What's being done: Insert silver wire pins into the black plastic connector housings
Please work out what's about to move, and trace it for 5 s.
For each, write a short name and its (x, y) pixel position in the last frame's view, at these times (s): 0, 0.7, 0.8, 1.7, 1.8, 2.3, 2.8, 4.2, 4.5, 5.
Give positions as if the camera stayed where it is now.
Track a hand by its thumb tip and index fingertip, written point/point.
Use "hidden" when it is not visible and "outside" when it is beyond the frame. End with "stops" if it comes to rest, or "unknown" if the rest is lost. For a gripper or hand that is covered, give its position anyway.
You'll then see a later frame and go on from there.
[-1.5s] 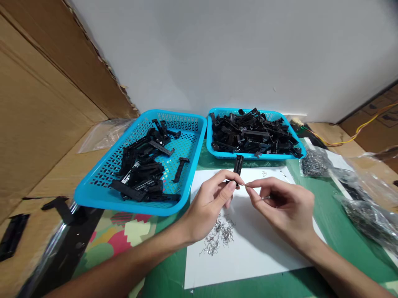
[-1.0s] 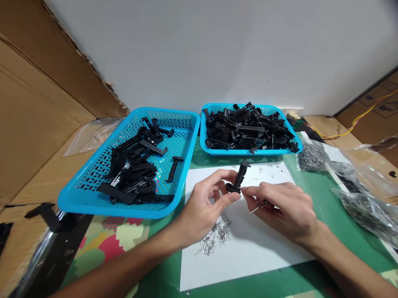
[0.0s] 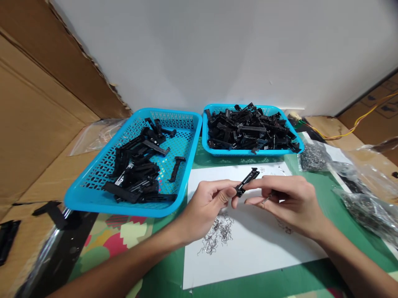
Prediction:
black plastic connector housing: (246, 181) (243, 184) (242, 186) (237, 187) (236, 187) (232, 174) (237, 170) (244, 182) (241, 178) (241, 190)
thin metal pick tool: (266, 199) hidden hidden (253, 174) (250, 173) hidden hidden (265, 199) (272, 181) (263, 185)
left hand: (241, 187)/(241, 210) (236, 189)/(239, 186) (235, 191)/(239, 186) (236, 192)/(242, 190) (235, 192)/(241, 190) (230, 179)/(228, 180) (236, 184)/(243, 182) (249, 197)/(248, 203) (242, 193)/(244, 194) (247, 200)/(242, 199)
right hand: (251, 196)/(246, 193) (254, 182)/(242, 179) (257, 181)/(243, 182) (243, 181)/(242, 188) (242, 181)/(240, 187) (268, 171)/(269, 177) (256, 178)/(256, 183) (246, 197)/(243, 202) (260, 178)/(261, 181) (254, 180)/(254, 183)

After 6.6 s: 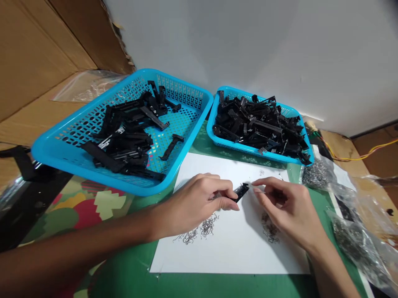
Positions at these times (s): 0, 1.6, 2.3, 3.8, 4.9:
black plastic connector housing: (240, 192) (245, 159) hidden hidden hidden
black plastic connector housing: (172, 147) (172, 147) (166, 149) (228, 187) (236, 188)
thin metal pick tool: (261, 191) hidden hidden (283, 190) (256, 201)
left hand: (236, 205)/(234, 207) (230, 180)/(232, 166) (226, 188)/(230, 200) (237, 186)/(240, 180) (242, 199)/(239, 204)
right hand: (255, 190)/(251, 189) (259, 160)/(249, 160) (169, 140)/(166, 137) (276, 194)/(277, 198) (244, 201)/(238, 202)

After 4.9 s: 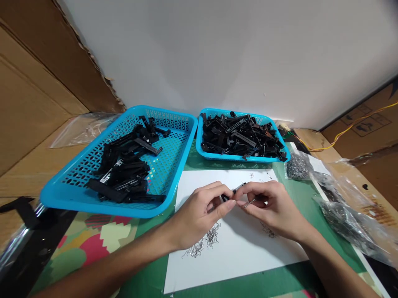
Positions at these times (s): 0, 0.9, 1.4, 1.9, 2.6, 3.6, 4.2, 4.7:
black plastic connector housing: (233, 195) (233, 176) (236, 185) (237, 185) (236, 191) (237, 190) (237, 197) (235, 197)
thin metal pick tool: (250, 202) (257, 201) (250, 220) (247, 222) (245, 206) (246, 206) (255, 177) (250, 179)
left hand: (237, 203)/(237, 207) (230, 190)/(233, 191) (237, 198)/(238, 183) (236, 200)/(238, 182) (230, 191)/(240, 193) (228, 197)/(231, 189) (229, 202)/(237, 197) (230, 202)/(238, 197)
right hand: (240, 204)/(235, 207) (242, 193)/(240, 196) (244, 203)/(237, 209) (243, 204)/(238, 212) (233, 204)/(230, 205) (242, 199)/(236, 199) (242, 184)/(243, 188) (238, 187)/(239, 193)

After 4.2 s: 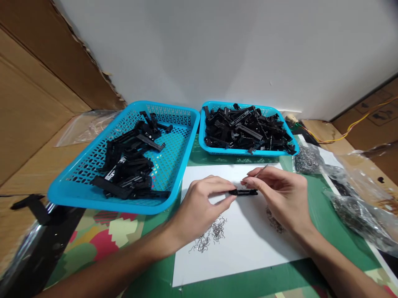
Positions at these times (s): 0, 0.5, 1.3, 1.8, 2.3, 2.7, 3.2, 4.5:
thin metal pick tool: (262, 171) (256, 173) (249, 189) (246, 199) (247, 205) (247, 206) (250, 205) (250, 174)
right hand: (248, 179)/(248, 182) (243, 182)/(244, 188) (248, 181)/(241, 182) (242, 197)/(239, 204) (237, 196)/(243, 208) (236, 198)/(244, 209) (238, 201)/(246, 210) (241, 181)/(242, 186)

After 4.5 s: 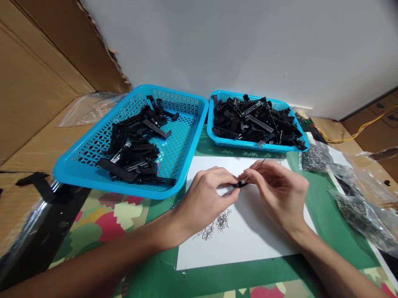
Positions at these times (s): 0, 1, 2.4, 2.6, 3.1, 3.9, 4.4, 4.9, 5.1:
black plastic connector housing: (242, 182) (243, 183) (244, 181) (243, 184) (233, 160) (238, 162) (240, 163) (242, 166) (242, 162)
thin metal pick tool: (258, 165) hidden hidden hidden hidden (257, 169) (255, 181) (252, 193) (270, 192)
left hand: (238, 189)/(243, 189) (239, 190)/(245, 187) (237, 191)/(244, 187) (239, 191)/(244, 188) (235, 173)/(230, 168) (245, 179)/(248, 182) (239, 180)/(239, 191) (240, 185)/(243, 193) (239, 182)/(245, 191)
right hand: (248, 172)/(249, 177) (250, 181)/(246, 186) (250, 188)/(241, 191) (258, 182)/(242, 181) (264, 165)/(260, 171) (246, 172)/(245, 177) (251, 179)/(244, 172) (258, 188)/(245, 186) (260, 186)/(253, 186)

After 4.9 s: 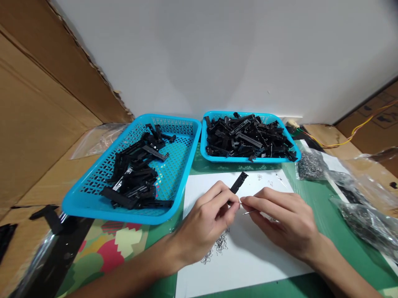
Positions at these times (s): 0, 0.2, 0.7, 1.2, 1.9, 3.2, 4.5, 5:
black plastic connector housing: (237, 185) (236, 181) (237, 181) (238, 203) (238, 203) (244, 200) (226, 179) (226, 178)
thin metal pick tool: (248, 212) (264, 210) (259, 206) (257, 195) (254, 197) hidden (238, 223) (235, 230)
left hand: (236, 204)/(240, 212) (234, 201)/(241, 209) (236, 202)/(242, 206) (245, 212)/(247, 207) (245, 210)/(247, 206) (243, 212)/(249, 199) (231, 187)/(236, 187) (230, 186)/(234, 189)
right hand: (253, 206)/(241, 206) (254, 205)/(247, 205) (247, 203)/(244, 207) (252, 197)/(251, 205) (250, 200)/(251, 207) (252, 182)/(258, 187) (242, 221)/(237, 230) (241, 226)/(230, 234)

